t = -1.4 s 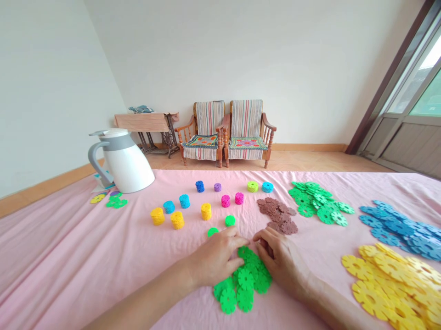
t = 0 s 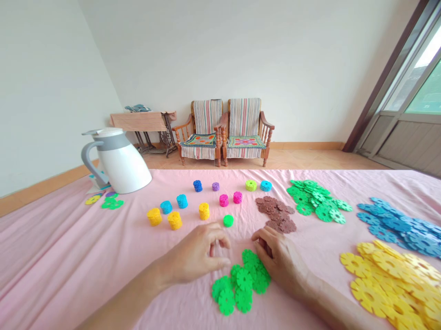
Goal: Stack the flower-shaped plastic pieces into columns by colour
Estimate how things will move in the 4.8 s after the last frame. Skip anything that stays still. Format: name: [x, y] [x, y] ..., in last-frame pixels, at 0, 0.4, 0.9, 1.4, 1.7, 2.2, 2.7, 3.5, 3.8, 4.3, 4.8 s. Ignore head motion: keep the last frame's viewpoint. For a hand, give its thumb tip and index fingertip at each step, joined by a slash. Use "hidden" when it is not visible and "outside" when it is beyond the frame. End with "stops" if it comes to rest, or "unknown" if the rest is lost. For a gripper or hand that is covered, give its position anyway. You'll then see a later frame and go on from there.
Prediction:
green flower-shaped plastic piece: [243, 280] [243, 278] [211, 231] [211, 232] [211, 231] [211, 231] [211, 231] hidden hidden hidden hidden
green flower-shaped plastic piece: hidden hidden hidden hidden hidden hidden [234, 300] [211, 232] stops
green flower-shaped plastic piece: hidden hidden hidden hidden hidden hidden hidden [229, 302] [229, 302] [229, 302] [233, 311]
left hand: [225, 262]/[229, 255] [242, 297]/[244, 279] [210, 236]/[211, 229] [210, 237]/[212, 230] [226, 277]/[233, 266] [240, 311]/[253, 296] [241, 313]/[259, 310] [205, 235]/[210, 232] [206, 236]/[212, 233] [226, 284]/[246, 275] [234, 290]/[248, 279]

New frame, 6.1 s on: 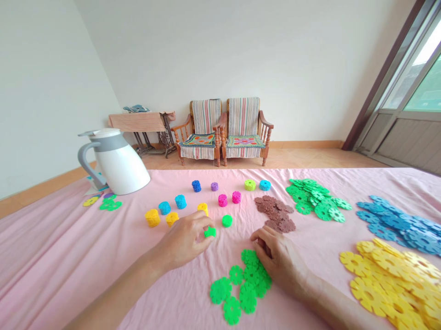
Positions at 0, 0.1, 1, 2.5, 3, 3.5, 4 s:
green flower-shaped plastic piece: [236, 274] [236, 274] [216, 238] [210, 231] hidden hidden hidden
green flower-shaped plastic piece: [218, 292] [218, 292] [218, 292] [218, 288] [207, 228] [209, 231] [209, 232]
left hand: [212, 237]/[218, 235] [220, 251]/[227, 249] [212, 249]/[220, 242] [209, 301]/[220, 287] [206, 234]/[209, 226] [210, 237]/[211, 231] [212, 250]/[214, 243]

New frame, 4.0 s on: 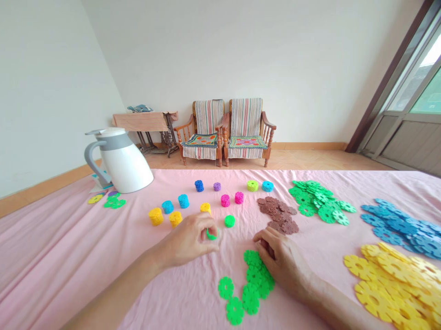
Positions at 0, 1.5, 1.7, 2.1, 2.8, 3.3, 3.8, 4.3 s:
green flower-shaped plastic piece: [226, 288] [229, 219] [230, 220] [230, 220] [230, 220] hidden hidden hidden
green flower-shaped plastic piece: [235, 311] [235, 311] [235, 311] [235, 311] [230, 283] [230, 220] stops
left hand: [215, 249]/[217, 243] [227, 223]/[229, 218] [227, 223]/[230, 218] [230, 300]/[235, 283] [219, 292]/[230, 281] [226, 225]/[228, 218] [226, 223]/[229, 217] [243, 291]/[246, 280]

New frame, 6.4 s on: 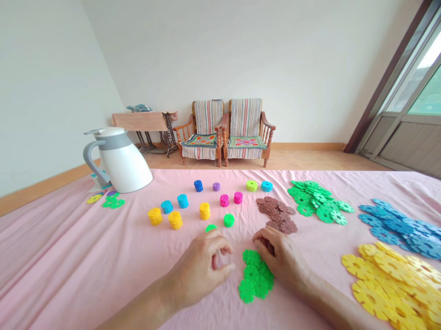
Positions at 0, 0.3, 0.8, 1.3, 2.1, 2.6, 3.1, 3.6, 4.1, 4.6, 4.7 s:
green flower-shaped plastic piece: [247, 291] [246, 290] [235, 257] [228, 217] stops
green flower-shaped plastic piece: hidden hidden [250, 275] [250, 275] [250, 275] [249, 276] [211, 229] stops
left hand: [226, 265]/[231, 261] [248, 312]/[248, 293] [234, 267]/[239, 257] [228, 222]/[232, 219] [247, 288]/[252, 275] [246, 291]/[251, 275] [208, 233]/[210, 226] [210, 234]/[209, 227] [243, 269]/[253, 257] stops

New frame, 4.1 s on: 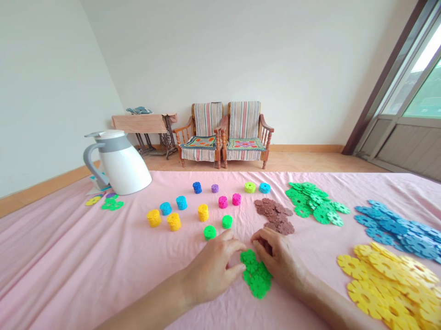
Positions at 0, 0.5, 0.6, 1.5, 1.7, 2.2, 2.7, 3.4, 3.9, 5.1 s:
green flower-shaped plastic piece: [247, 258] [244, 259] [244, 259] [216, 236] [210, 231] [210, 231] [210, 231] [210, 231] hidden hidden
green flower-shaped plastic piece: hidden hidden hidden [238, 270] [238, 269] [232, 243] [227, 218] stops
green flower-shaped plastic piece: hidden hidden hidden hidden hidden [247, 265] [247, 265] [246, 264] [232, 244] hidden
left hand: [241, 269]/[251, 258] [245, 270]/[253, 262] [244, 271]/[252, 259] [228, 249]/[239, 248] [235, 275]/[241, 267] [229, 250]/[235, 247] [226, 222]/[230, 221] [240, 274]/[255, 263] [227, 253]/[237, 246] [225, 253]/[235, 249]
right hand: [257, 243]/[254, 248] [258, 243]/[254, 248] [258, 243]/[254, 249] [258, 243]/[253, 249] [257, 243]/[253, 249] [258, 243]/[254, 249] [257, 242]/[254, 249] [258, 243]/[254, 250] [260, 235]/[256, 240] [269, 221]/[269, 231]

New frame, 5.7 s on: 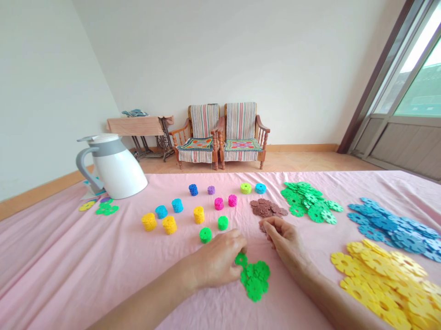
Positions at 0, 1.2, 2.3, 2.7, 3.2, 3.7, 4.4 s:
green flower-shaped plastic piece: [241, 259] [223, 221] [223, 220] [223, 220] [223, 220] [223, 220] hidden
green flower-shaped plastic piece: hidden [252, 272] [236, 256] [205, 233] [206, 234] [206, 234] hidden
green flower-shaped plastic piece: [247, 277] [247, 277] [247, 277] [247, 277] [247, 277] [248, 276] [223, 221]
left hand: [238, 269]/[247, 263] [222, 225]/[229, 220] [231, 267]/[238, 258] [200, 236]/[205, 231] [211, 241]/[218, 238] [244, 289]/[252, 283] [221, 223]/[224, 219]

